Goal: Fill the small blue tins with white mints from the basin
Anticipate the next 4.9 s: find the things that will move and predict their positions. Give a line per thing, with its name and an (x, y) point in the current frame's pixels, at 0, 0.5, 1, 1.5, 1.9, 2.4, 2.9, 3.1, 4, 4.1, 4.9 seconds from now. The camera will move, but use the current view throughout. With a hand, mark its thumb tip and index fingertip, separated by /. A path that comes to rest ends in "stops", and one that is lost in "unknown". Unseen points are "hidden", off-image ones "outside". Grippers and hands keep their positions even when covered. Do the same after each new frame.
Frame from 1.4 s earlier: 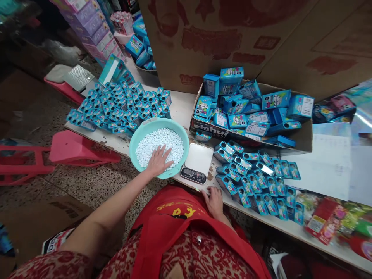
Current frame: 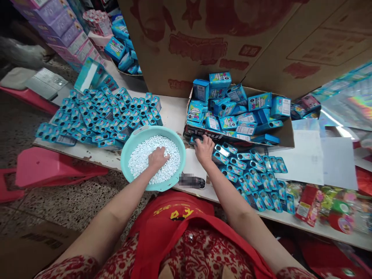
small blue tin: (197, 140) (202, 159) (201, 165) (201, 165) (201, 165) (197, 160) (182, 162) (183, 161) (200, 167) stops
left hand: (166, 154)/(164, 150) (167, 153)/(164, 149) (167, 153)/(164, 149) (167, 153)/(164, 149) (167, 155)/(165, 150) (168, 146)/(173, 147) (167, 148)/(170, 149) (169, 148)/(172, 149) (169, 155)/(170, 154) (168, 154)/(169, 153) (173, 154)/(173, 154)
right hand: (196, 144)/(194, 142) (199, 160)/(202, 153) (209, 181)/(215, 174) (201, 197)/(203, 194) (202, 192)/(205, 187) (194, 165)/(200, 160) (180, 164)/(183, 158) (180, 165)/(183, 159) (199, 173)/(205, 164) (202, 178)/(210, 169) (206, 196)/(207, 192)

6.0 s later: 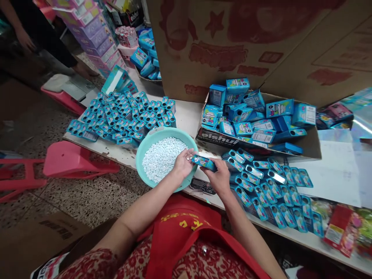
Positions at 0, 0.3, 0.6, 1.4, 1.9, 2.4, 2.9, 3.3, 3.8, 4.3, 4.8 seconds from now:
small blue tin: (203, 162) (209, 159) (198, 137) (179, 112) stops
small blue tin: hidden hidden hidden (235, 163) (214, 164) (215, 164) (215, 164) (207, 162) (202, 161) (207, 164) (212, 167)
left hand: (188, 149)/(193, 149) (197, 161)/(202, 145) (199, 138)/(199, 131) (179, 139)/(179, 136) (178, 154)/(178, 151) (182, 154)/(183, 151) (181, 155)/(183, 153) (187, 142)/(195, 145) (190, 147)/(191, 147) (195, 153)/(193, 147) (183, 151)/(182, 150)
right hand: (202, 166)/(206, 160) (207, 164)/(211, 157) (221, 162)/(228, 153) (233, 164)/(232, 164) (213, 165)/(220, 157) (230, 179)/(234, 174) (214, 172)/(221, 166) (207, 165)/(209, 160) (201, 164)/(205, 159) (209, 169)/(213, 164) (213, 170)/(219, 167)

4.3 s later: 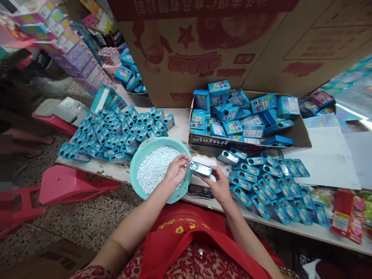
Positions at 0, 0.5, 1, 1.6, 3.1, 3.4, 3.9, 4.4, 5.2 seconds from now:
small blue tin: (201, 169) (208, 171) (172, 125) stops
left hand: (187, 161)/(184, 155) (176, 160)/(176, 159) (176, 159)/(175, 158) (179, 158)/(179, 158) (174, 166)/(174, 161) (172, 165)/(172, 161) (178, 169)/(177, 165) (168, 160)/(168, 161) (207, 168)/(209, 169)
right hand: (202, 176)/(207, 169) (209, 175)/(214, 171) (223, 178)/(227, 175) (223, 179)/(225, 176) (208, 169)/(211, 164) (208, 172)/(213, 161) (225, 182)/(228, 177) (224, 183)/(225, 179) (230, 182)/(231, 179)

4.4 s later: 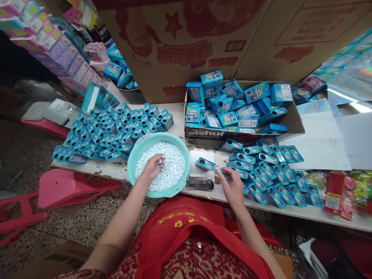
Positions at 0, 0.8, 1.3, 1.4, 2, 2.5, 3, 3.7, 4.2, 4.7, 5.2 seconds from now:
small blue tin: (206, 164) (206, 164) (206, 164) (206, 164) (206, 164) (206, 164) (206, 164) (206, 164) (206, 164) (175, 125) (171, 121)
small blue tin: (232, 146) (232, 146) (232, 146) (232, 146) (232, 146) (232, 146) (232, 146) (232, 146) (232, 146) (229, 145) (205, 158)
left hand: (164, 156)/(165, 156) (203, 160)/(206, 161) (181, 156)/(183, 156) (175, 163)/(176, 161) (173, 168)/(174, 165) (183, 165)/(183, 164) (192, 154)/(195, 154) (171, 169)/(173, 169) (185, 164)/(186, 160) (177, 128)/(171, 120) (172, 122)/(169, 117)
right hand: (220, 173)/(222, 170) (227, 172)/(228, 169) (226, 170)/(227, 167) (225, 170)/(226, 168) (218, 170)/(219, 168) (219, 169)/(220, 167) (225, 170)/(226, 168) (218, 167)/(219, 165) (223, 162)/(224, 160) (227, 146)/(228, 147) (202, 157)/(205, 153)

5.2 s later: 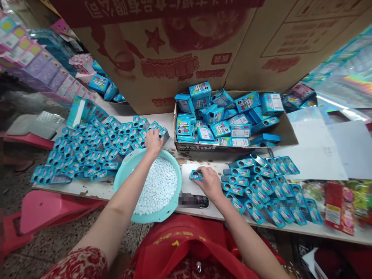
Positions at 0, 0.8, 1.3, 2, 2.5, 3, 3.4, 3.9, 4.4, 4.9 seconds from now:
small blue tin: (198, 176) (199, 180) (199, 180) (185, 178) (183, 180) (187, 183) (196, 180) (200, 183) stops
left hand: (162, 136)/(159, 132) (156, 173)/(157, 175) (172, 176)/(171, 175) (167, 162)/(178, 163) (174, 166)/(178, 167) (180, 170)/(181, 168) (168, 172)/(165, 165) (170, 169)/(170, 166) (192, 161)/(193, 160) (199, 165)/(200, 164)
right hand: (194, 175)/(197, 170) (211, 185)/(213, 181) (217, 190)/(218, 186) (184, 183)/(184, 174) (183, 184)/(184, 176) (185, 186)/(187, 178) (195, 186)/(200, 178) (206, 195)/(211, 187) (196, 212)/(199, 210) (200, 212)/(203, 209)

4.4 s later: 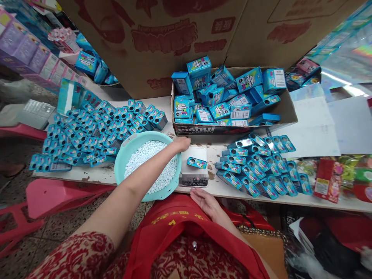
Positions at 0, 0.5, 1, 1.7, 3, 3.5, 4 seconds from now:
small blue tin: (196, 163) (196, 163) (196, 163) (171, 130) (160, 120) stops
left hand: (191, 144)/(192, 142) (198, 148)/(199, 146) (194, 145)/(198, 141) (172, 132)/(170, 122) (167, 159)/(165, 153) (163, 152)/(164, 150) (176, 148)/(177, 148)
right hand: (196, 190)/(198, 189) (200, 190)/(202, 187) (210, 193)/(213, 193) (213, 194)/(215, 193) (202, 161)/(203, 158) (223, 176)/(230, 168) (229, 170)/(230, 166)

